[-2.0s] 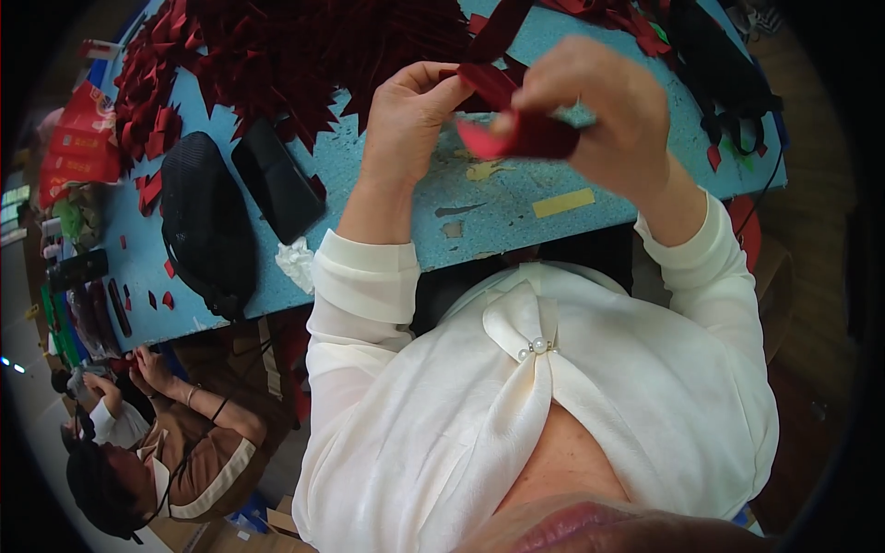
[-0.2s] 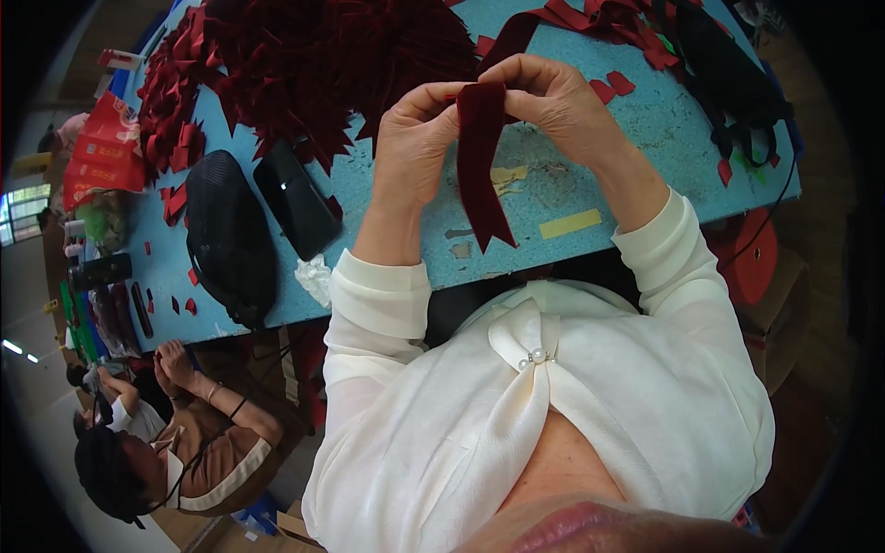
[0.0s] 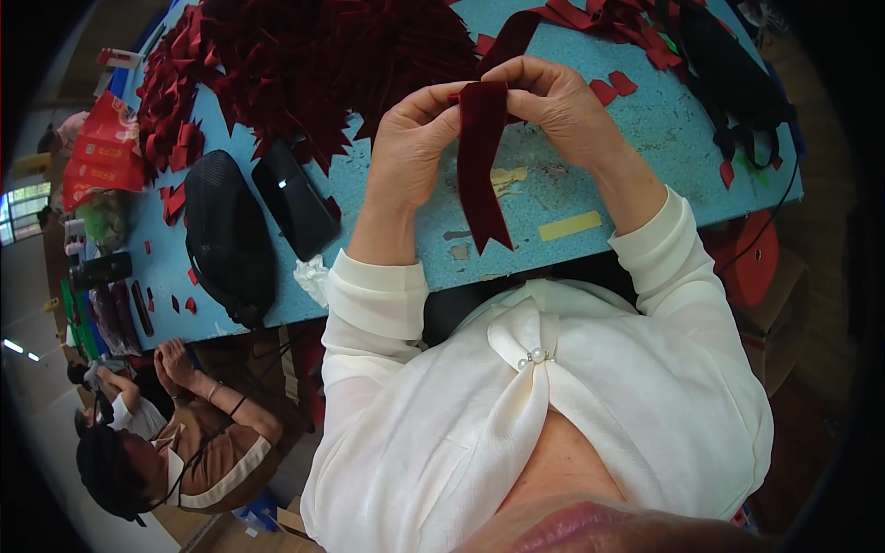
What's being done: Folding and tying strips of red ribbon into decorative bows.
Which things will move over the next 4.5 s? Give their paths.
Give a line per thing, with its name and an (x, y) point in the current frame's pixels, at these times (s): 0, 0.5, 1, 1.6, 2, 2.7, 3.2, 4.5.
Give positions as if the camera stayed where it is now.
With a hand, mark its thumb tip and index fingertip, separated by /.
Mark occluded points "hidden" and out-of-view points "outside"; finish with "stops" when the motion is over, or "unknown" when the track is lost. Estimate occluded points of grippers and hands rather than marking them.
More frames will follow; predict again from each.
dark red velvet ribbon: (483, 104) (480, 110) (487, 120) (486, 110) (486, 114) (488, 108) (495, 92) (486, 83)
left hand: (472, 106)/(470, 89) (474, 109)/(469, 93) (476, 114)/(475, 100) (469, 101)/(466, 85) (470, 110)/(466, 90) (461, 85)/(468, 83) (451, 98)/(441, 90) (466, 101)/(461, 88)
right hand: (496, 95)/(483, 84) (493, 102)/(481, 91) (490, 115)/(485, 103) (493, 99)/(477, 86) (491, 103)/(475, 91) (495, 97)/(481, 87) (514, 79)/(493, 64) (497, 82)/(482, 66)

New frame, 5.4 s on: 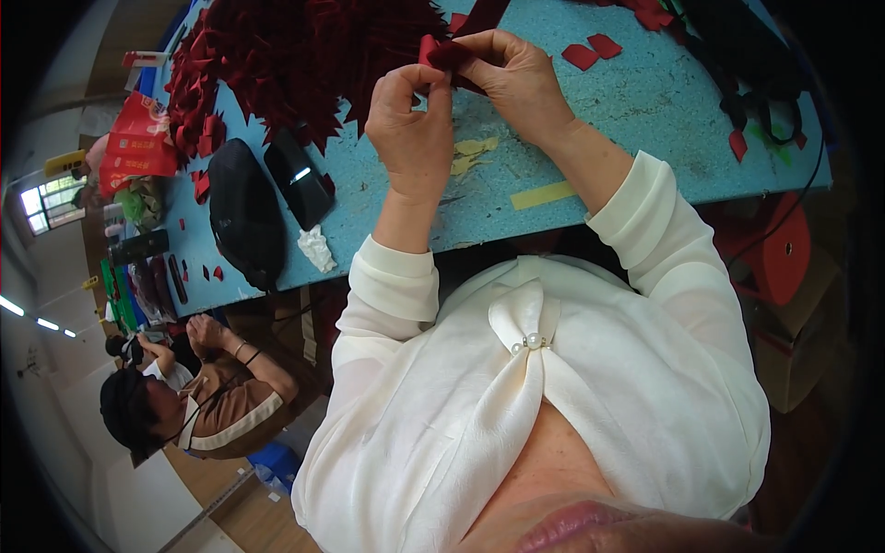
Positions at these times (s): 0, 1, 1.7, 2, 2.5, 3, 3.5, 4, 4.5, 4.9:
dark red velvet ribbon: (445, 55) (445, 64) (442, 75) (445, 77) (446, 75) (446, 69) (441, 76) (440, 81) (439, 89) (436, 93)
left hand: (444, 78)/(435, 75) (442, 92)/(431, 77) (434, 85)/(417, 63) (445, 96)/(426, 81) (452, 104)/(433, 87) (447, 93)/(441, 84) (439, 105)/(438, 84) (414, 95)/(420, 76) (420, 107)/(422, 92) (419, 105)/(422, 94)
right hand: (457, 59)/(450, 48) (464, 66)/(452, 53) (456, 75)/(445, 65) (453, 77)/(440, 68) (452, 73)/(444, 64) (458, 72)/(449, 61) (452, 77)/(446, 69) (451, 82)/(443, 72) (446, 90)/(439, 80) (442, 96)/(432, 86)

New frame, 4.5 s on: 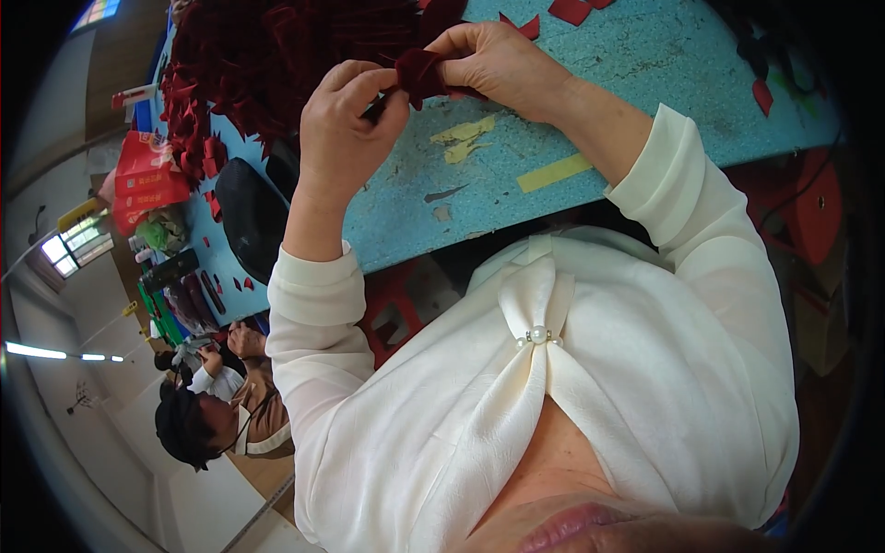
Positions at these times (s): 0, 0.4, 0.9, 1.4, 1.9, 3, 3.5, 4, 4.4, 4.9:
dark red velvet ribbon: (419, 73) (417, 79) (415, 87) (420, 94) (426, 92) (409, 88) (421, 86) (418, 81) (420, 77) (406, 77)
left hand: (403, 97)/(400, 81) (401, 95)/(400, 85) (413, 97)/(417, 100) (419, 105)/(423, 91) (375, 100)/(385, 86) (400, 91)/(409, 76) (413, 88)/(413, 65) (412, 84)/(412, 63) (411, 83)/(413, 65) (396, 82)/(402, 65)
right hand: (427, 73)/(419, 63) (424, 80)/(413, 71) (421, 85)/(417, 77) (426, 88)/(422, 78) (431, 84)/(420, 77) (440, 71)/(430, 57) (444, 76)/(443, 73) (443, 61)/(451, 56) (449, 51)/(454, 49) (447, 71)/(441, 63)

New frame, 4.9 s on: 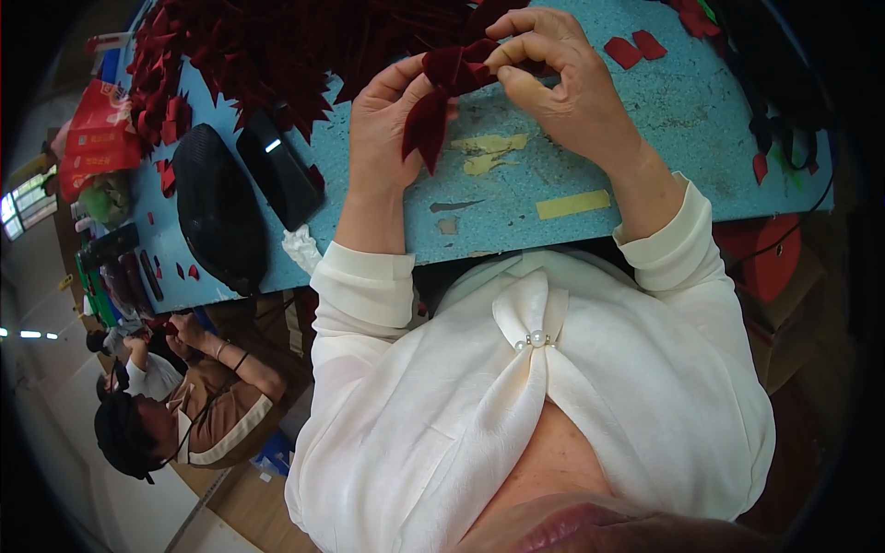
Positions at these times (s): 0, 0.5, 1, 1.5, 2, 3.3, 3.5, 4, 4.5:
dark red velvet ribbon: (451, 72) (459, 78) (461, 87) (464, 86) (462, 86) (458, 89) (470, 95) (452, 84) (466, 87)
left hand: (428, 73)/(435, 57) (438, 78)/(442, 61) (440, 86)/(449, 71) (440, 86)/(450, 68) (434, 87)/(445, 69) (440, 95)/(443, 71) (453, 97)/(458, 74) (425, 87)/(434, 66) (443, 89)/(451, 67)
right hand: (516, 81)/(512, 71) (500, 81)/(496, 84) (515, 86)/(509, 78) (509, 82)/(490, 90) (511, 73)/(489, 84) (500, 94)/(479, 93) (508, 92)/(493, 100) (497, 79)/(473, 90) (506, 60)/(460, 76)

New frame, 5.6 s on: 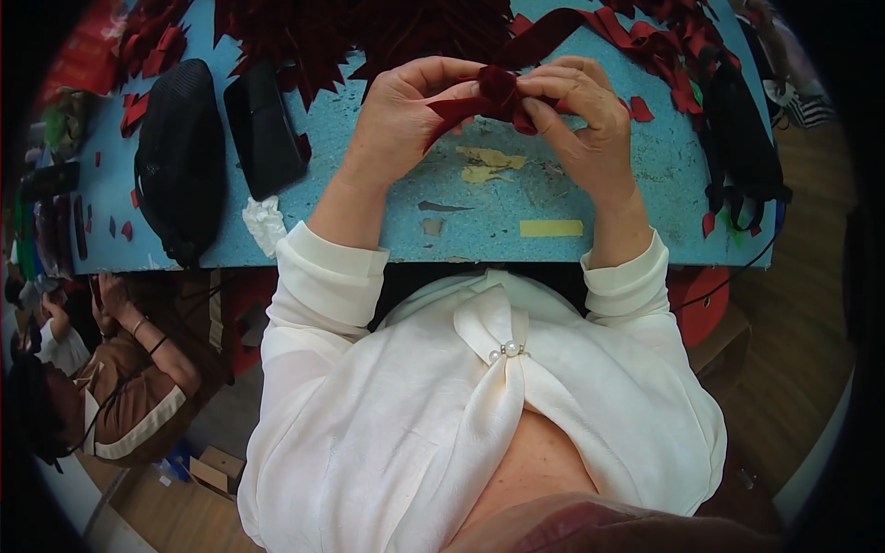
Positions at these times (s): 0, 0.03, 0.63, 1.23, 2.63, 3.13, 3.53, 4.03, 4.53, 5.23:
dark red velvet ribbon: (496, 91) (496, 92) (498, 99) (515, 106) (506, 91) (512, 93) (507, 76) (499, 74) (506, 76) (465, 53)
left hand: (482, 89)/(487, 69) (482, 89)/(487, 71) (482, 95)/(491, 82) (497, 111)/(509, 86) (480, 88)/(488, 64) (486, 87)/(494, 65) (474, 83)/(484, 59) (470, 77)/(485, 61) (480, 81)/(494, 62) (441, 57)/(460, 52)
right hand: (531, 105)/(528, 85) (530, 105)/(526, 87) (532, 106)/(531, 96) (531, 104)/(529, 118) (544, 94)/(512, 77) (559, 96)/(503, 79) (577, 75)/(505, 49) (545, 93)/(519, 65) (548, 84)/(517, 48) (492, 114)/(518, 56)

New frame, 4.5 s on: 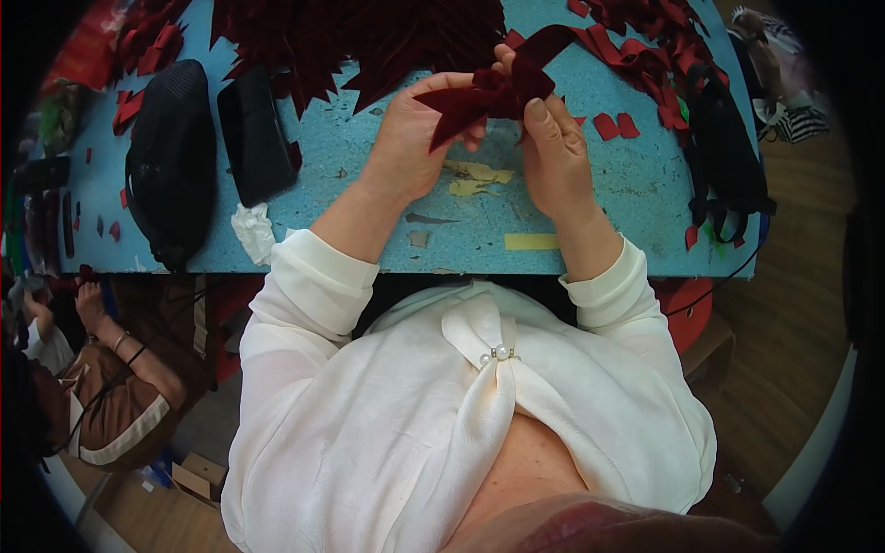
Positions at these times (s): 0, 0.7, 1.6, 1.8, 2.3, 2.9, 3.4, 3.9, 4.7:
dark red velvet ribbon: (498, 91) (459, 67) (496, 103) (497, 107) (504, 96) (512, 102) (511, 106) (501, 120) (510, 106)
left hand: (472, 96)/(487, 77) (436, 70)/(454, 66) (471, 97)/(492, 85) (478, 110)/(493, 92) (473, 87)/(477, 72) (494, 119)/(485, 98) (493, 126)/(488, 119) (482, 103)/(471, 97) (495, 108)/(485, 105)
right hand: (539, 101)/(510, 64) (482, 129)/(510, 73) (537, 103)/(516, 75) (534, 104)/(506, 85) (535, 92)/(513, 81) (536, 101)/(519, 86) (535, 105)/(519, 92) (524, 112)/(519, 98) (529, 104)/(536, 95)

